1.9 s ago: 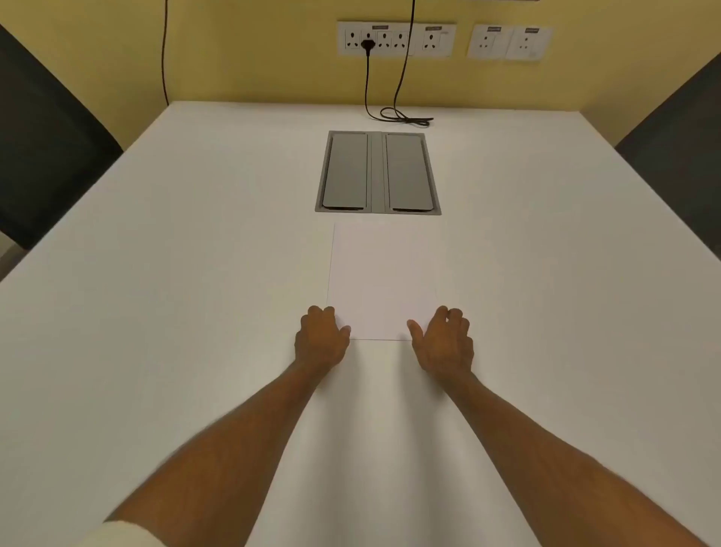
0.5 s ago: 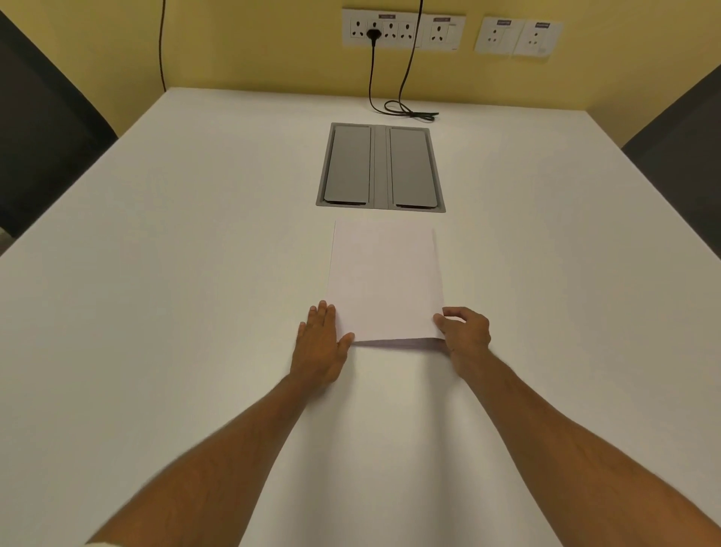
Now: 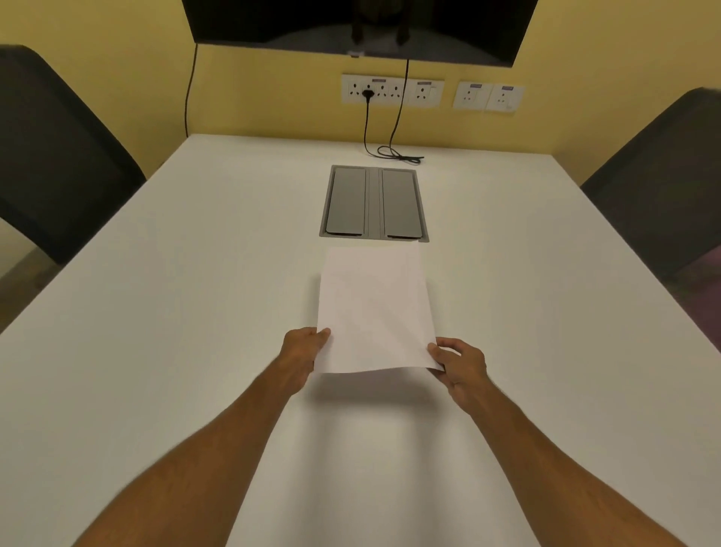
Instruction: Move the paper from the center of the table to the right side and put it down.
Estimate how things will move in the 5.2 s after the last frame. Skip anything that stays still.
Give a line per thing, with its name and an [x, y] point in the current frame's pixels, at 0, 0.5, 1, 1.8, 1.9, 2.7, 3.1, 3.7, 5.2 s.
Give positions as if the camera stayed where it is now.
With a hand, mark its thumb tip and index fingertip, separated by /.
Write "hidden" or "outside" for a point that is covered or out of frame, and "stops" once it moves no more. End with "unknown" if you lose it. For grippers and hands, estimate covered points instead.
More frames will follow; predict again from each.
white paper sheet: [375, 306] [422, 377] [616, 482] hidden hidden outside outside outside [692, 99]
left hand: [327, 333]/[328, 337] [360, 385]/[368, 373] [502, 479]/[507, 461] unknown
right hand: [429, 351]/[432, 345] [492, 417]/[500, 420] outside unknown

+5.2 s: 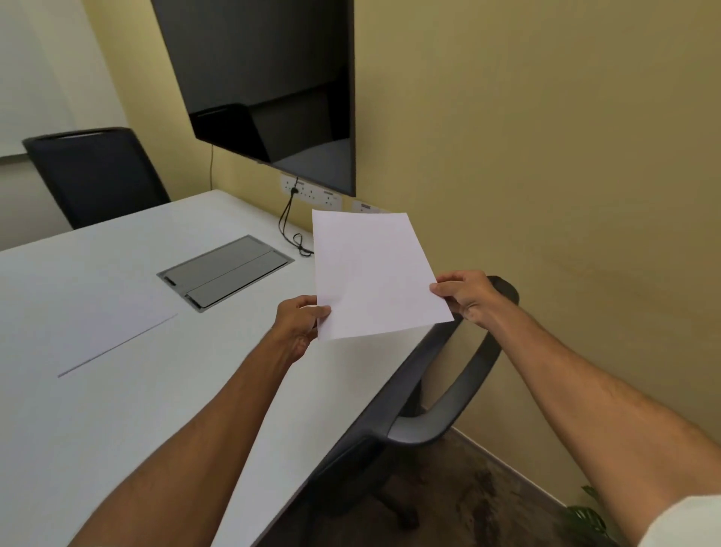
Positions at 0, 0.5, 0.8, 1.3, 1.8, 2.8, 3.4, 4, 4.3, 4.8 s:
white paper sheet: [372, 273] [319, 280] [307, 300] [301, 338] [307, 353] [309, 353] [309, 341] stops
left hand: [330, 314]/[329, 305] [291, 320]/[288, 313] [288, 343]/[283, 336] [292, 376]/[284, 371] [300, 383]/[291, 384] [304, 385]/[292, 382] [277, 378]/[265, 378] [178, 322]/[133, 323] outside unknown
right hand: [433, 292]/[434, 286] [368, 287]/[368, 279] [351, 299]/[351, 291] [342, 332]/[341, 323] [346, 343]/[344, 337] [348, 344]/[349, 338] [326, 313]/[335, 312] [204, 305]/[210, 277] [18, 381]/[42, 328] outside

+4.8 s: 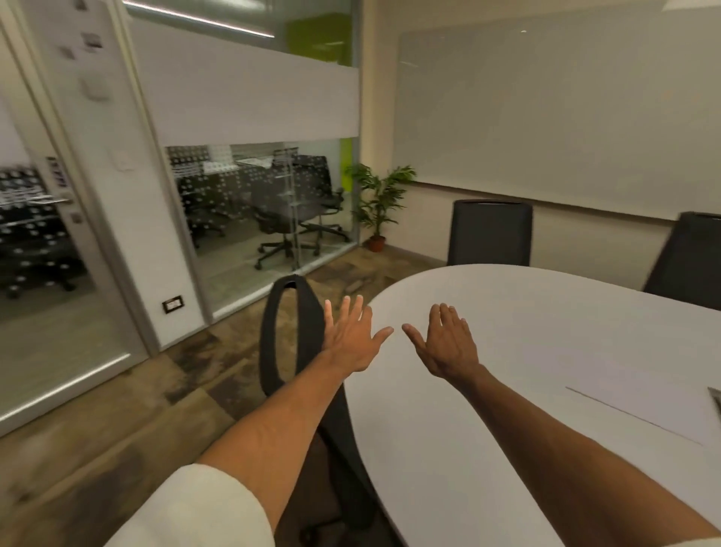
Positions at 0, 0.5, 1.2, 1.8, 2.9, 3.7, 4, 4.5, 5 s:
left hand: [384, 322]/[362, 301] [256, 282]/[238, 271] [233, 252]/[225, 245] [255, 223]/[254, 219] [397, 216]/[406, 212] [476, 251]/[493, 251] [504, 262]/[524, 264] [544, 293]/[566, 296] [575, 345]/[597, 346]
right hand: [401, 322]/[429, 302] [266, 284]/[291, 273] [238, 250]/[262, 246] [260, 225]/[283, 224] [399, 220]/[417, 225] [478, 252]/[494, 265] [502, 264]/[518, 278] [538, 295]/[555, 313] [568, 353]/[582, 377]

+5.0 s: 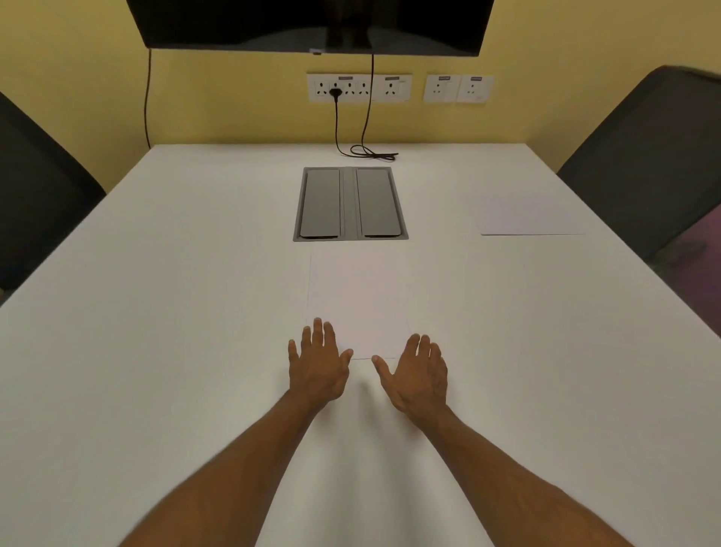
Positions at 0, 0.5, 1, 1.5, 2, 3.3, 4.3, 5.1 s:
white paper sheet: [357, 301] [357, 301] [357, 301] [357, 303] [354, 285] [590, 536] outside outside
left hand: [347, 346]/[325, 319] [342, 349]/[325, 323] [344, 355]/[327, 327] [344, 356]/[327, 327] [314, 320]/[292, 313] outside outside outside
right hand: [379, 354]/[419, 333] [378, 339]/[415, 325] [387, 335]/[409, 332] [406, 333]/[408, 325] [407, 332]/[412, 324] outside unknown

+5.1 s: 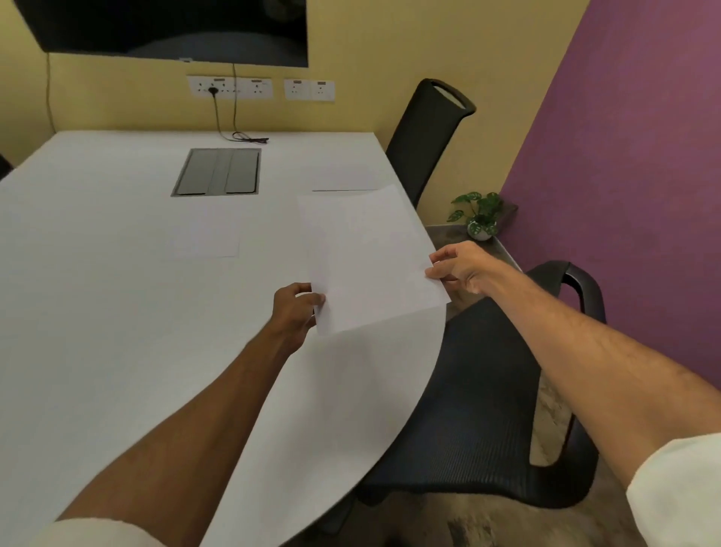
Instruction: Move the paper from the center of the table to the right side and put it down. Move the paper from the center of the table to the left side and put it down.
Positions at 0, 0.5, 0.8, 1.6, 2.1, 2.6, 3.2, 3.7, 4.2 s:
white paper sheet: [367, 259] [334, 290] [332, 316] [335, 340] [336, 340] [337, 341] [342, 322] stops
left hand: [322, 302]/[322, 290] [321, 343]/[316, 333] [333, 363]/[324, 358] [337, 381]/[330, 377] [334, 383]/[328, 377] [333, 382]/[327, 382] [313, 370]/[306, 374] [271, 325]/[240, 320] [98, 357]/[49, 329]
right hand: [425, 278]/[426, 264] [395, 296]/[391, 285] [386, 313]/[383, 301] [384, 327]/[379, 320] [388, 326]/[381, 319] [389, 322]/[381, 318] [364, 303]/[374, 297] [302, 291]/[311, 266] [120, 343]/[160, 284]

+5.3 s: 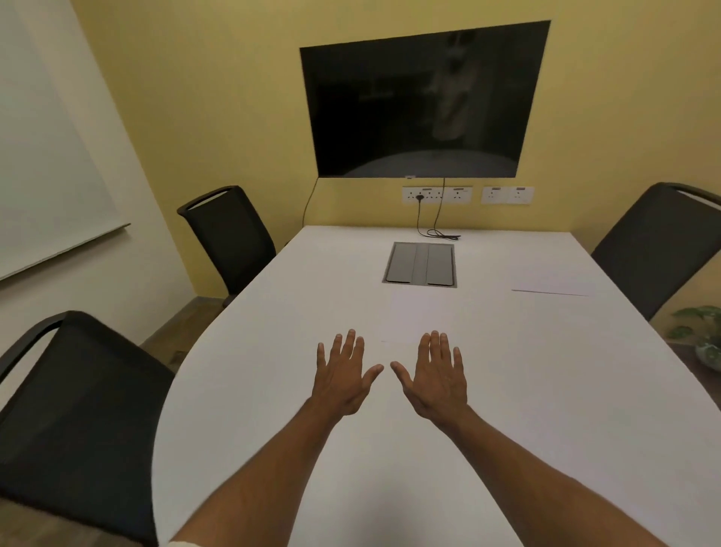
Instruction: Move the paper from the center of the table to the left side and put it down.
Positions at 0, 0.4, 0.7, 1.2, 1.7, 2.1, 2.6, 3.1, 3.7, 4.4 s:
white paper sheet: [415, 314] [415, 314] [415, 314] [415, 314] [415, 314] [415, 314] [413, 319] [414, 312] [399, 305] [379, 315]
left hand: [378, 361]/[359, 332] [386, 323]/[373, 300] [379, 309]/[369, 291] [386, 314]/[376, 301] [402, 330]/[394, 317] [403, 339]/[395, 326] [402, 339]/[394, 325] [388, 319]/[374, 316] [362, 315]/[365, 314] [328, 320]/[332, 321]
right hand: [398, 358]/[429, 331] [402, 322]/[433, 302] [397, 312]/[427, 293] [413, 318]/[438, 308] [426, 334]/[450, 327] [428, 333]/[444, 335] [441, 333]/[445, 331] [438, 327]/[442, 325] [425, 322]/[426, 320] [402, 336]/[406, 333]

